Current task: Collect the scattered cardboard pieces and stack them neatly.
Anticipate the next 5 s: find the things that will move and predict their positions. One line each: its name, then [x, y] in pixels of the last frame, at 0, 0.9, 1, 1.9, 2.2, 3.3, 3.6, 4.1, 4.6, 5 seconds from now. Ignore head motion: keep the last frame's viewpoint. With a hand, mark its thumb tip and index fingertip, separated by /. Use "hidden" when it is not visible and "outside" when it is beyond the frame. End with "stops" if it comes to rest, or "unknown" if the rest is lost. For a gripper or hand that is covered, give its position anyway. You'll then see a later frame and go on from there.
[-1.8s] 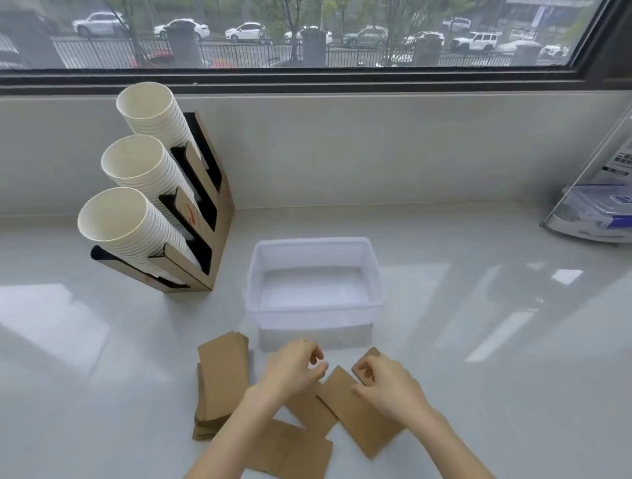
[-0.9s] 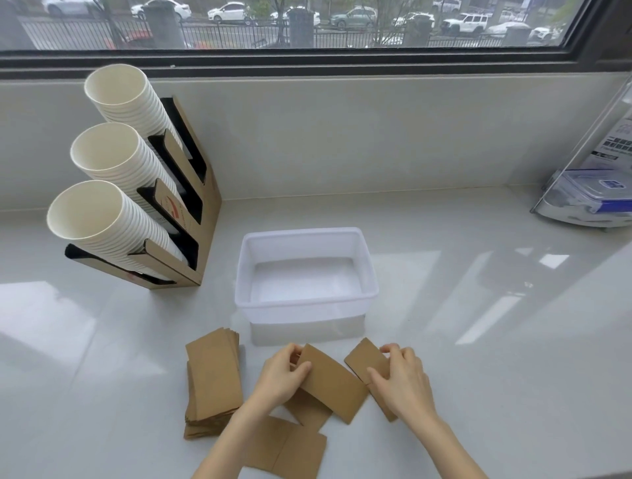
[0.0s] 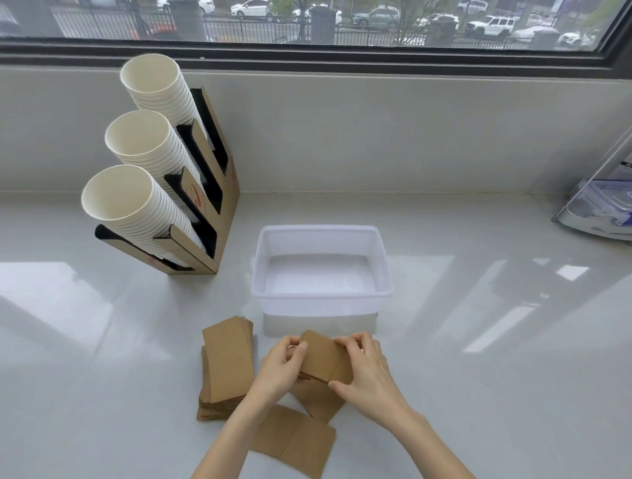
brown cardboard sleeve: [327, 359] [261, 339] [257, 337] hidden hidden hidden hidden hidden hidden hidden
brown cardboard sleeve: [317, 397] [303, 378] [322, 364] [268, 349] [251, 338] [264, 337] hidden hidden hidden hidden
brown cardboard sleeve: [293, 439] [293, 439] [293, 439] [293, 439] [293, 439] [310, 359] [297, 340] [316, 342] [324, 353] [326, 352]
left hand: [304, 341]/[311, 344] [240, 327]/[240, 320] [235, 325]/[236, 318] [261, 327]/[264, 324] [235, 325]/[231, 319] [247, 329]/[247, 321] [278, 328]/[284, 328] [295, 335]/[294, 324] [305, 360]/[289, 330] [303, 356]/[302, 343]
right hand: [329, 376]/[331, 333] [315, 381]/[332, 356] [328, 369]/[347, 347] [286, 358]/[288, 313] [284, 361]/[301, 316] [305, 379]/[302, 330] [302, 355]/[296, 310] [342, 335]/[335, 314] [353, 348]/[339, 320] [355, 348]/[342, 330]

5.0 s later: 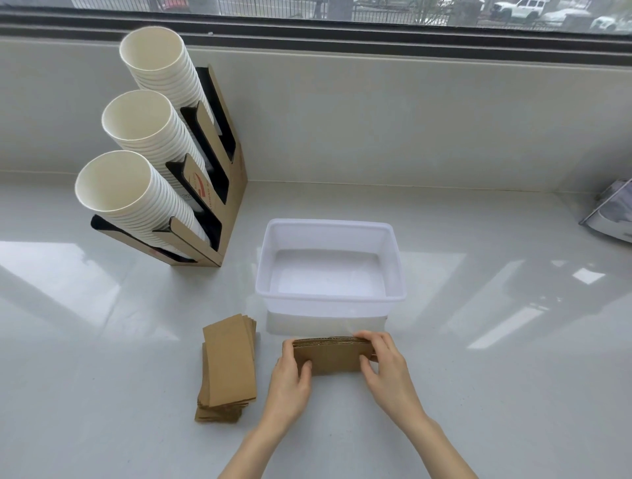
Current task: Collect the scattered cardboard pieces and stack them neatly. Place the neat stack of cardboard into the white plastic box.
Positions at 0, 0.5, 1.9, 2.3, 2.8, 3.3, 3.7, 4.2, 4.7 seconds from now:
brown cardboard sleeve: [333, 357] [308, 328] hidden hidden hidden hidden hidden hidden hidden
stack of brown cardboard sleeves: [227, 366] [227, 366] [223, 364] [224, 365] [243, 363] [300, 352] [317, 345] [314, 343] [309, 346]
left hand: [308, 360]/[307, 346] [283, 315]/[284, 304] [219, 337]/[189, 329] [228, 347]/[209, 339] [246, 360]/[248, 350] [306, 366]/[294, 313] [320, 372]/[307, 307] [322, 374]/[302, 307] [315, 370]/[306, 309]
right hand: [363, 355]/[350, 334] [328, 346]/[325, 332] [235, 340]/[262, 336] [229, 350]/[237, 357] [245, 356]/[250, 350] [311, 367]/[320, 317] [314, 377]/[330, 315] [304, 382]/[334, 306] [302, 379]/[324, 304]

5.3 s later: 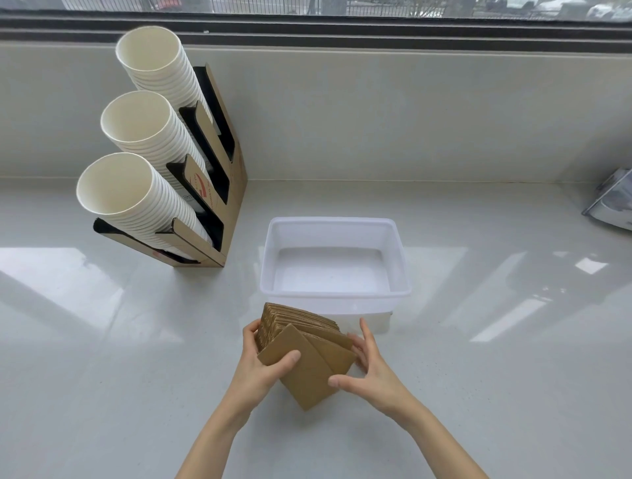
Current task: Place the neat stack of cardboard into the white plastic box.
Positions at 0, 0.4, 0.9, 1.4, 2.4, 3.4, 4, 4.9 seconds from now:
stack of brown cardboard sleeves: [305, 352] [322, 354] [334, 357] [338, 357] [331, 358] [342, 303] [340, 250] [330, 266]
left hand: [303, 357]/[273, 318] [314, 367]/[292, 328] [321, 390]/[296, 321] [333, 389]/[308, 321] [315, 386]/[301, 330] [314, 297]/[314, 279] [313, 230]/[315, 238] [336, 238]/[321, 246]
right hand: [324, 384]/[358, 316] [335, 383]/[346, 323] [346, 383]/[361, 317] [343, 385]/[375, 317] [355, 380]/[358, 325] [373, 297]/[366, 266] [357, 253]/[360, 247] [329, 279]/[335, 293]

